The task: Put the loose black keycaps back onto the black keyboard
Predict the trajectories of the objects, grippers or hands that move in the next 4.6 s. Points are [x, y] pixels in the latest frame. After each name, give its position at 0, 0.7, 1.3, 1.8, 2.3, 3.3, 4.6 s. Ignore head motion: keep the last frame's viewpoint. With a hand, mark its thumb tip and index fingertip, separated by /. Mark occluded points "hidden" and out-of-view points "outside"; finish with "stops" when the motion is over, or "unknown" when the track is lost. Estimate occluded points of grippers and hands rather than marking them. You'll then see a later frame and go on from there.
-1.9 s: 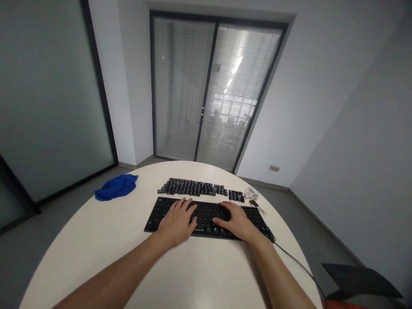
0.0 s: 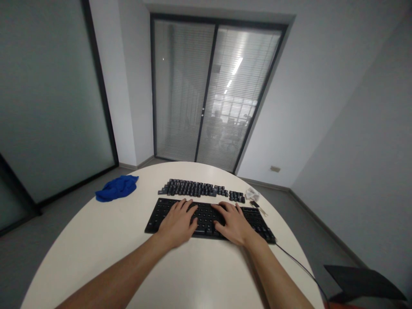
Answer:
black keycap: hidden hidden hidden hidden hidden [202, 196] [211, 200]
right hand: [216, 223]/[212, 205] [215, 222]/[211, 205] [213, 222]/[211, 205] [210, 219]/[210, 206] [208, 203]/[210, 204] [204, 198]/[201, 195] [213, 200]/[211, 197]

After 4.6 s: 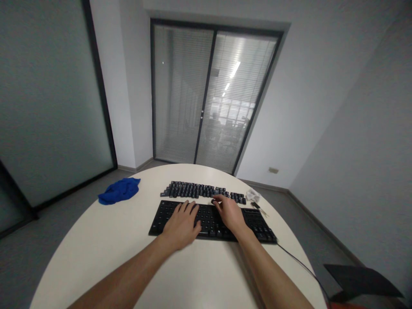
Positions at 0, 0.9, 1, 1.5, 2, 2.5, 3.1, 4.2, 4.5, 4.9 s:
black keycap: [213, 202] [213, 222] [213, 222] [213, 222] [211, 225] stops
right hand: [215, 202]/[213, 199] [216, 222]/[212, 220] [215, 223]/[211, 220] [214, 225]/[210, 222] [213, 227]/[209, 225] [213, 226]/[209, 224] [214, 225]/[214, 209] stops

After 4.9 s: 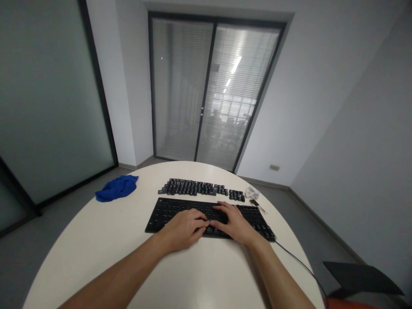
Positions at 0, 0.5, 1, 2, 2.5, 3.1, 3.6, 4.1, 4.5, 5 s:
left hand: [205, 228]/[212, 226] [206, 228]/[212, 226] [206, 227]/[209, 229] [205, 230]/[210, 227] [206, 228]/[210, 225] [199, 218]/[194, 205] stops
right hand: [211, 222]/[213, 208] [211, 222]/[213, 208] [211, 224]/[212, 209] [212, 221]/[212, 209] [213, 218]/[212, 209] [213, 218]/[212, 209] [210, 211]/[212, 210] [199, 202]/[198, 201] [195, 198]/[193, 199] [195, 199]/[192, 199]

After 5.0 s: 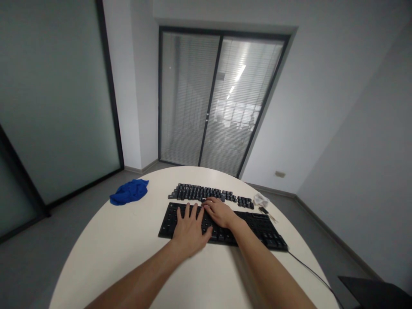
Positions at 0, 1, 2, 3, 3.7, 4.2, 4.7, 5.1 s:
black keycap: [203, 201] [204, 202] [223, 215] [214, 220] [213, 220] [214, 219] [214, 220] [215, 223]
left hand: [211, 226]/[204, 208] [211, 226]/[204, 208] [210, 226]/[204, 209] [211, 226]/[214, 221] [210, 223]/[212, 219] [209, 222]/[211, 221] stops
right hand: [205, 205]/[201, 205] [206, 205]/[202, 205] [224, 217]/[221, 213] [218, 223]/[211, 220] [217, 224]/[214, 219] [218, 222]/[213, 216] [217, 224]/[211, 218] [221, 220]/[215, 211]

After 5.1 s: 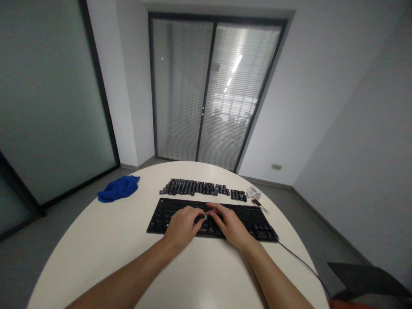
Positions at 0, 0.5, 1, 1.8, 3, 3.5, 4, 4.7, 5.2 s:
right hand: [211, 213]/[205, 205] [217, 208]/[211, 204] [213, 215]/[208, 212] [206, 221]/[210, 219] [211, 217]/[207, 216] [209, 221]/[207, 218] [209, 222]/[207, 215] [209, 221]/[207, 219] [209, 221]/[207, 220]

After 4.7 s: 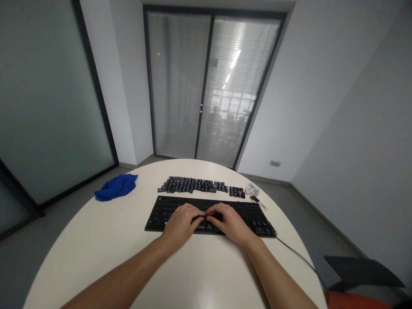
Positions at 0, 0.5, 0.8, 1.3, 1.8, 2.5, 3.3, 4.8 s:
left hand: [203, 218]/[206, 216] [202, 219]/[205, 217] [202, 218]/[205, 217] [203, 219]/[205, 217] [202, 219]/[205, 218] [202, 228]/[204, 223] [201, 232]/[203, 226] [200, 232]/[204, 224]
right hand: [208, 218]/[205, 216] [207, 218]/[205, 217] [207, 218]/[205, 218] [207, 218]/[205, 218] [208, 219]/[205, 219] [212, 224]/[206, 219] [211, 236]/[207, 220] [209, 234]/[207, 226]

